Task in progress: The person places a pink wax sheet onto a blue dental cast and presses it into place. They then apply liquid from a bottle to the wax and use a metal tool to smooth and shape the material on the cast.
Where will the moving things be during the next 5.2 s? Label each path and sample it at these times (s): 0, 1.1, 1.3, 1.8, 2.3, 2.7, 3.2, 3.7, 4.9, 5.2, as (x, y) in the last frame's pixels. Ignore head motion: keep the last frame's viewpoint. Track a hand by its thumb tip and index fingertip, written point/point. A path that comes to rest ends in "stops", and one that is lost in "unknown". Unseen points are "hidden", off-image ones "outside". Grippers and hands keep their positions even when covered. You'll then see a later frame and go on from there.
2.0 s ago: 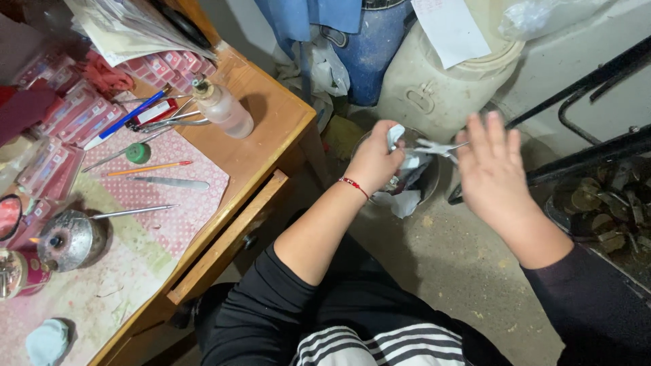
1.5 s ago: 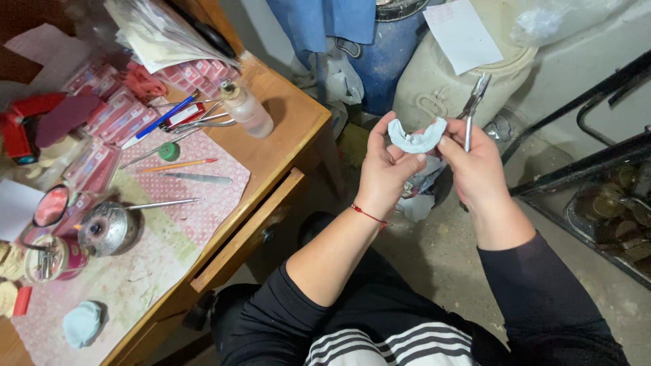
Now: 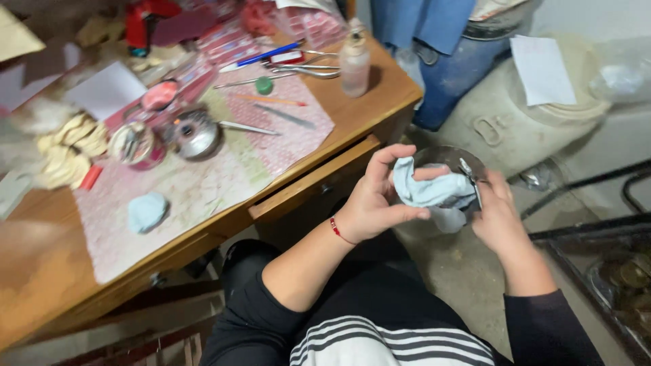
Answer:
horseshoe-shaped blue dental cast: (429, 189) (215, 252) (210, 246) (193, 254) (46, 251) (64, 231) (45, 234) stops
rounded blue dental cast: (148, 211) (148, 211) (148, 211) (148, 211) (148, 211) (148, 211) (148, 211) (136, 209) (57, 196) (57, 196)
metal cutting pliers: (472, 183) (370, 223) (342, 214) (283, 197) hidden hidden hidden hidden hidden hidden
wooden drawer: (315, 179) (339, 194) (337, 210) (319, 215) (286, 189) hidden hidden hidden hidden hidden
pink wax sheet: (185, 26) (185, 26) (185, 26) (185, 26) (185, 26) (185, 26) (184, 25) (205, 21) (190, 204) (200, 144)
left hand: (430, 215)/(415, 149) (230, 277)/(191, 226) (225, 265)/(185, 222) (208, 275)/(168, 231) (84, 249)/(9, 241) (92, 234)/(33, 226) (63, 241)/outside (158, 221)/(125, 187) (165, 188)/(169, 188) (125, 153)/(131, 139)
right hand: (479, 211)/(476, 185) (383, 247)/(358, 234) (370, 239)/(370, 238) (300, 261)/(290, 229) (306, 192)/(317, 144) (284, 189)/(291, 139) (195, 52)/(185, 28) (207, 20)/(190, 16) (211, 170)/(208, 180) (220, 133)/(229, 127)

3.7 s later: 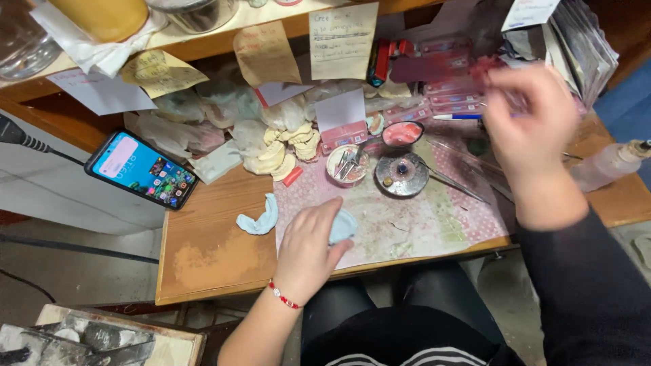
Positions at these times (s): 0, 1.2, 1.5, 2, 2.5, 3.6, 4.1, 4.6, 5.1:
rounded blue dental cast: (340, 226) (329, 206) stops
pink wax sheet: (503, 89) (415, 250) (424, 190) (403, 175) (431, 149) (422, 164) (422, 157) (403, 176) (392, 175)
left hand: (350, 243)/(339, 203) (396, 226)/(409, 231) (357, 176)/(372, 167) (365, 179)/(351, 121) (364, 185)/(351, 141) (323, 194)/(319, 183) (345, 169)/(339, 170) (356, 175)/(352, 166) (371, 185)/(372, 198)
right hand: (500, 87)/(491, 81) (439, 223)/(413, 223) (447, 186)/(457, 183) (425, 177)/(437, 172) (455, 156)/(467, 154) (445, 168)/(457, 166) (446, 163)/(458, 162) (422, 180)/(434, 176) (419, 183)/(428, 174)

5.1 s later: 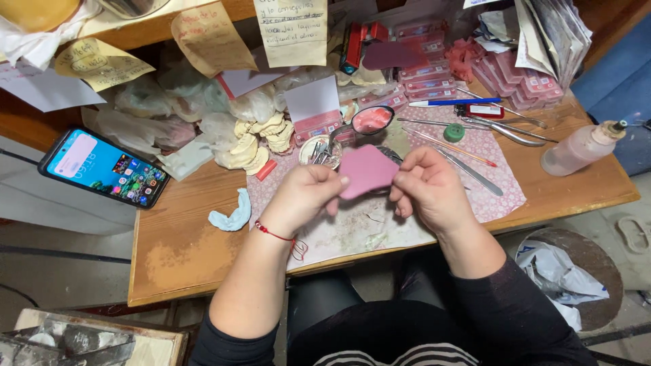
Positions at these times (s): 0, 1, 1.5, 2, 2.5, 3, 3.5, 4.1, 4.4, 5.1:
pink wax sheet: (367, 170) (376, 176) (396, 152) (388, 159) (371, 181) (356, 169) (375, 185) (381, 173) (390, 165) (349, 171)
left hand: (345, 180)/(348, 194) (337, 170)/(331, 177) (323, 163)/(325, 174) (322, 161)/(318, 181) (349, 188)/(350, 202) (334, 178)/(338, 192) (350, 181)/(354, 177) (333, 173)/(323, 169) (333, 171)/(326, 164) (325, 158)/(330, 174)
right hand: (395, 177)/(403, 167) (401, 180)/(411, 167) (424, 162)/(434, 155) (416, 165)/(426, 158) (395, 185)/(406, 173) (411, 168)/(420, 162) (399, 179)/(408, 166) (407, 168)/(421, 161) (416, 162)/(430, 158) (404, 167)/(420, 162)

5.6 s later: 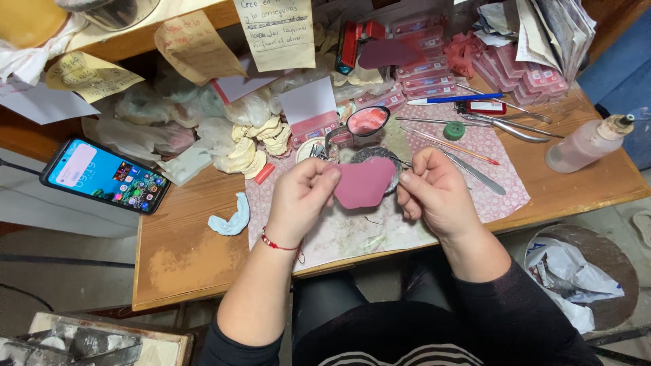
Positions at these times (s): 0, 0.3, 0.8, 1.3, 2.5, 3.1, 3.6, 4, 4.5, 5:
pink wax sheet: (363, 182) (370, 178) (369, 180) (394, 153) (375, 183) (374, 184) (394, 162) (368, 188) (351, 175) (369, 172)
left hand: (337, 171)/(339, 178) (342, 189)/(345, 187) (328, 173)/(315, 169) (332, 173)/(320, 176) (341, 184)/(344, 180) (333, 177)/(330, 166) (330, 175)/(326, 171) (342, 180)/(345, 188) (322, 171)/(328, 178) (335, 185)/(343, 180)
right hand: (402, 174)/(417, 170) (408, 176)/(411, 170) (395, 185)/(409, 177) (421, 162)/(437, 159) (412, 168)/(407, 164) (396, 178)/(412, 169) (419, 162)/(434, 157) (397, 180)/(409, 172) (405, 169)/(420, 165) (415, 164)/(416, 163)

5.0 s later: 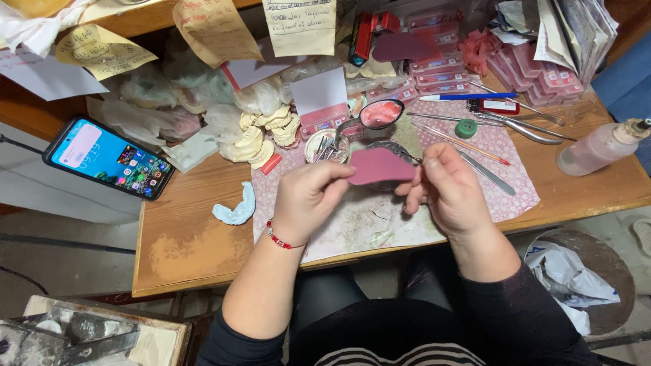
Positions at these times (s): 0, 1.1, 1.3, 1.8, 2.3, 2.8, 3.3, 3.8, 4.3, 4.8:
pink wax sheet: (380, 166) (391, 161) (383, 172) (377, 171) (379, 159) (399, 162) (410, 156) (382, 182) (375, 179) (381, 164)
left hand: (346, 178)/(354, 173) (348, 173)/(344, 174) (356, 177)/(354, 189) (349, 176)/(352, 189) (348, 172)/(349, 167) (347, 174)/(347, 167) (338, 165)/(331, 159) (350, 169)/(346, 177) (345, 170)/(350, 183) (343, 176)/(348, 171)
right hand: (427, 160)/(428, 159) (422, 167)/(434, 163) (410, 177)/(424, 171) (426, 160)/(441, 159) (433, 161)/(429, 156) (428, 160)/(444, 151) (438, 157)/(454, 152) (407, 177)/(423, 167) (414, 168)/(429, 164) (428, 163)/(431, 164)

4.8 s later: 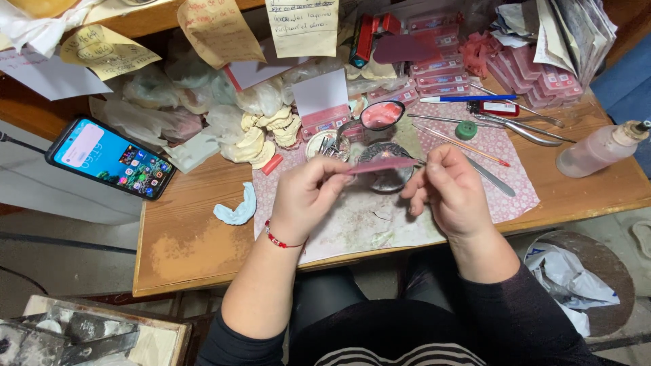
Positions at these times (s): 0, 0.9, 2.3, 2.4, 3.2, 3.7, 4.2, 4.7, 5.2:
pink wax sheet: (382, 165) (410, 146) (386, 176) (387, 180) (396, 166) (382, 177) (366, 170) (382, 170) (380, 173)
left hand: (345, 176)/(350, 171) (338, 166)/(331, 149) (354, 177)/(358, 172) (352, 177)/(358, 174) (348, 171)/(343, 161) (352, 165)/(350, 180) (335, 159)/(339, 173) (345, 175)/(352, 173) (338, 161)/(337, 154)
right hand: (429, 164)/(431, 165) (438, 159)/(452, 154) (426, 165)/(420, 160) (427, 166)/(424, 158) (423, 165)/(438, 159) (407, 171)/(422, 165) (421, 161)/(435, 159) (415, 171)/(419, 164) (402, 183)/(418, 171)

